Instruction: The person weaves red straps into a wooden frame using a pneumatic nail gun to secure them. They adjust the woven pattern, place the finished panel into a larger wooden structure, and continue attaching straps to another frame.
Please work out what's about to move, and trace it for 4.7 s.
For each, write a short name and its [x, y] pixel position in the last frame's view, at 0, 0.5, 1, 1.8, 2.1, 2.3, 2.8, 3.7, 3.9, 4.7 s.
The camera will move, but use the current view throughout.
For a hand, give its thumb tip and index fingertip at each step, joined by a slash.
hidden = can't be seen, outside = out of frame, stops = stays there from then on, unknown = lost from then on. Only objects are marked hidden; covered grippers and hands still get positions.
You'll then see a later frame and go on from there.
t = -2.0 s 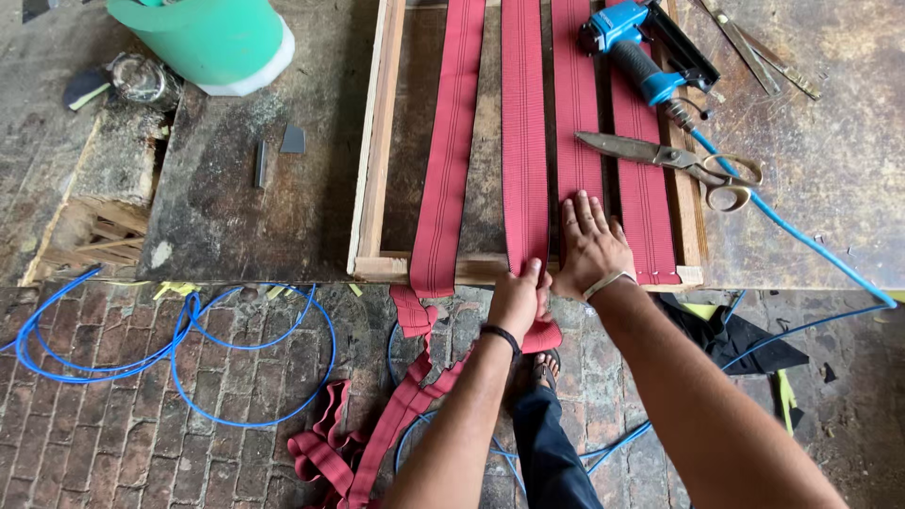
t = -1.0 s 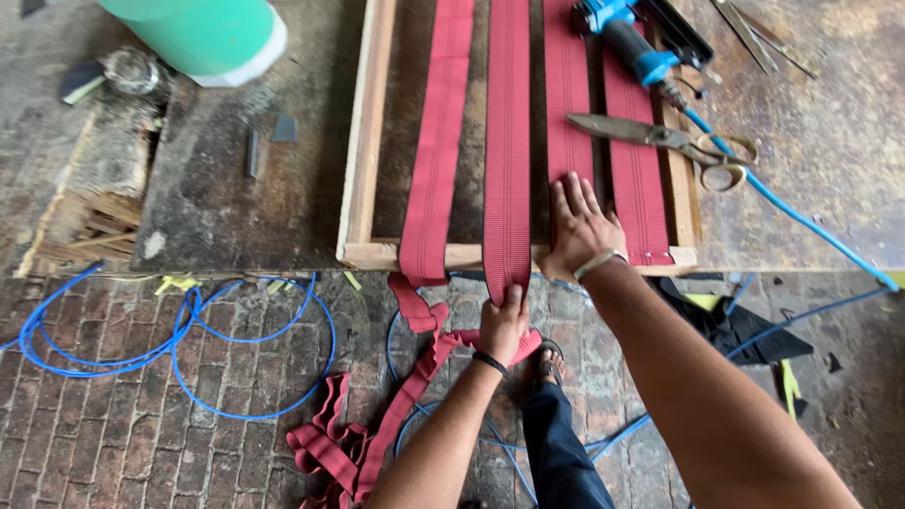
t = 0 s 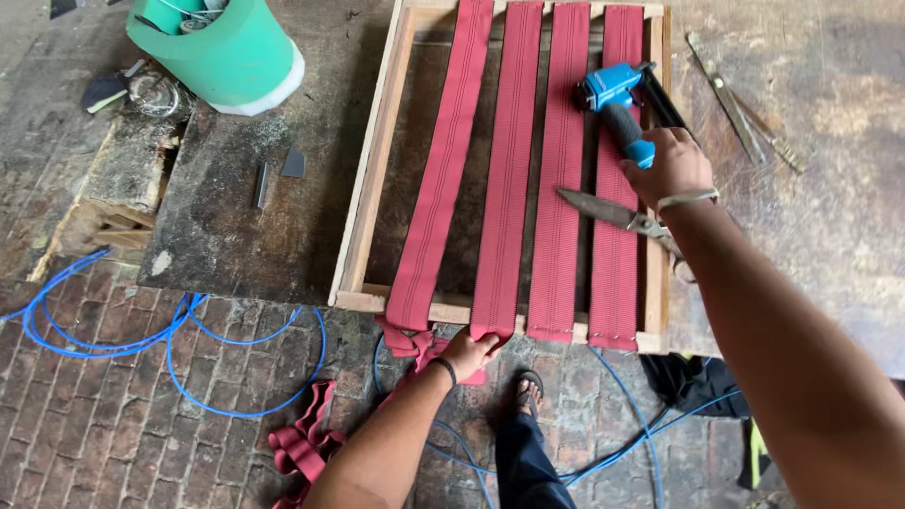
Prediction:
blue pneumatic nail gun: [625, 110] [650, 77] [579, 344] [523, 355] [507, 349] [525, 348] [534, 354] [548, 251] stops
red webbing strap: [509, 170] [517, 165] [510, 189] [510, 206] [513, 207] [508, 202] [495, 202] [432, 155] stops
red webbing strap: [444, 163] [444, 163] [444, 163] [444, 163] [444, 163] [444, 163] [444, 163] [424, 151] [427, 144] [416, 155]
left hand: [497, 337]/[496, 346] [501, 361]/[501, 358] [516, 347]/[515, 354] [528, 341]/[531, 351] [521, 348]/[526, 345] [527, 346]/[526, 352] [521, 339]/[516, 357] [426, 184]/[418, 171] [438, 167]/[434, 165] [445, 221]/[455, 224]
right hand: [620, 170]/[645, 135] [653, 128]/[699, 69] [562, 379]/[571, 385] [505, 374]/[516, 387] [491, 372]/[500, 385] [507, 374]/[518, 394] [512, 380]/[524, 401] [435, 327]/[459, 243] [435, 307]/[458, 230] [439, 300]/[457, 229]

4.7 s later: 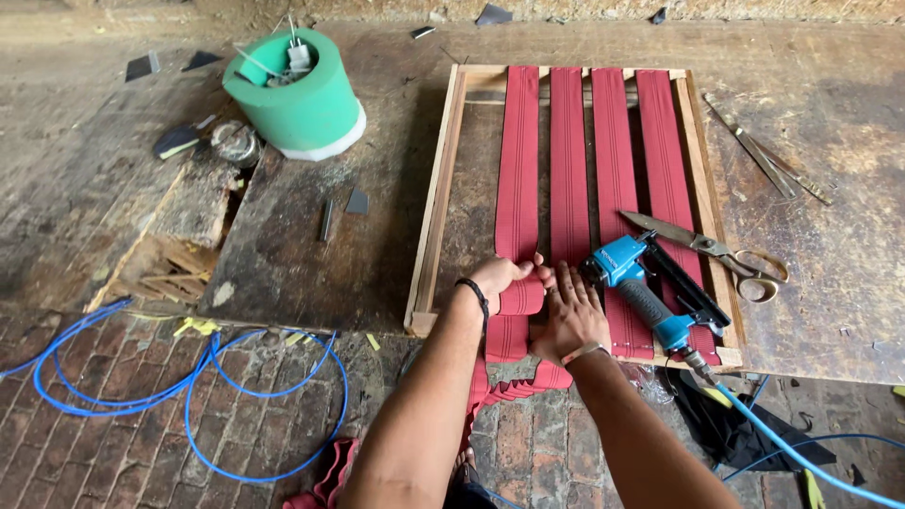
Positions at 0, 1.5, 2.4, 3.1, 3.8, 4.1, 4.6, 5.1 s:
blue pneumatic nail gun: [643, 286] [643, 286] [595, 383] [556, 371] [712, 350] [784, 244] [706, 204] [688, 216]
large metal scissors: [706, 246] [706, 246] [706, 246] [706, 246] [706, 246] [706, 246] [706, 246] [717, 284]
red webbing strap: [568, 198] [568, 198] [568, 198] [568, 198] [568, 198] [568, 198] [644, 207] [626, 237]
red webbing strap: [518, 198] [525, 204] [539, 248] [545, 255] [531, 225] [527, 226] [536, 234] [536, 234]
left hand: [529, 263]/[541, 266] [521, 365]/[523, 370] [537, 383]/[538, 381] [532, 385]/[537, 385] [518, 396]/[510, 394] [517, 425]/[513, 434] [564, 372]/[526, 374] [551, 382]/[539, 387]
right hand: [536, 337]/[553, 266] [545, 354]/[563, 281] [575, 408]/[587, 425] [541, 399]/[560, 414] [720, 400]/[738, 346] [769, 292]/[780, 246] [711, 244]/[705, 229] [713, 331]/[729, 330]

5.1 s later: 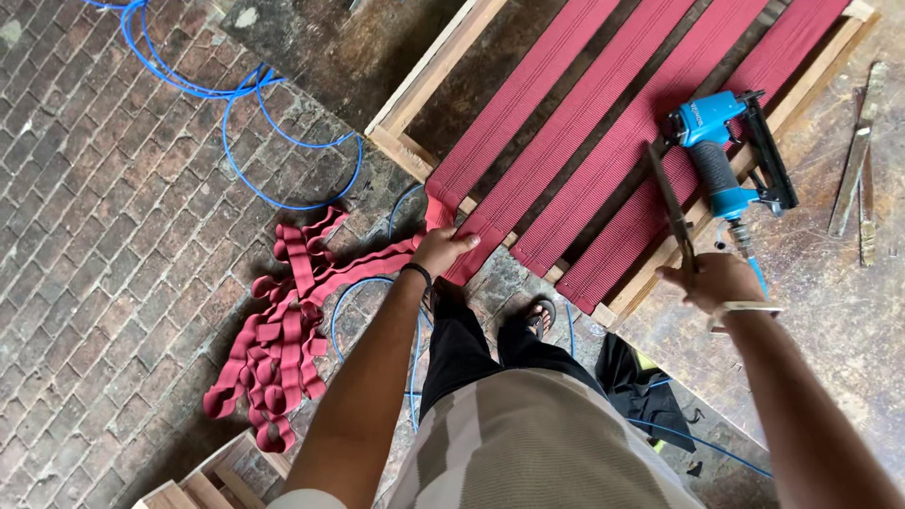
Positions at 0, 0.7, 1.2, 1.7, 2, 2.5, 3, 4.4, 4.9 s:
large metal scissors: [682, 233] [543, 278] [525, 269] [504, 261] [524, 267] [494, 241] [467, 222] [589, 23] [564, 43]
red webbing strap: [566, 127] [587, 101] [591, 89] [595, 92] [603, 65] stops
red webbing strap: [516, 99] [516, 99] [516, 99] [516, 99] [530, 66] [544, 51] [550, 32] [533, 4] [533, 4]
long tangled bundle of red webbing: [283, 339] [283, 339] [283, 339] [283, 339] [283, 339] [283, 339] [283, 339] outside outside
left hand: [477, 241]/[473, 241] [481, 244]/[470, 247] [482, 242]/[469, 247] [481, 249]/[465, 244] [429, 210]/[423, 206] [439, 204]/[438, 215] [436, 203]/[436, 208] outside outside
right hand: [667, 278]/[689, 286] [566, 310]/[574, 318] [544, 302]/[560, 308] [517, 293]/[542, 302] [554, 305]/[564, 302] [521, 270]/[532, 276] [489, 249]/[502, 257] [575, 86]/[592, 59] outside

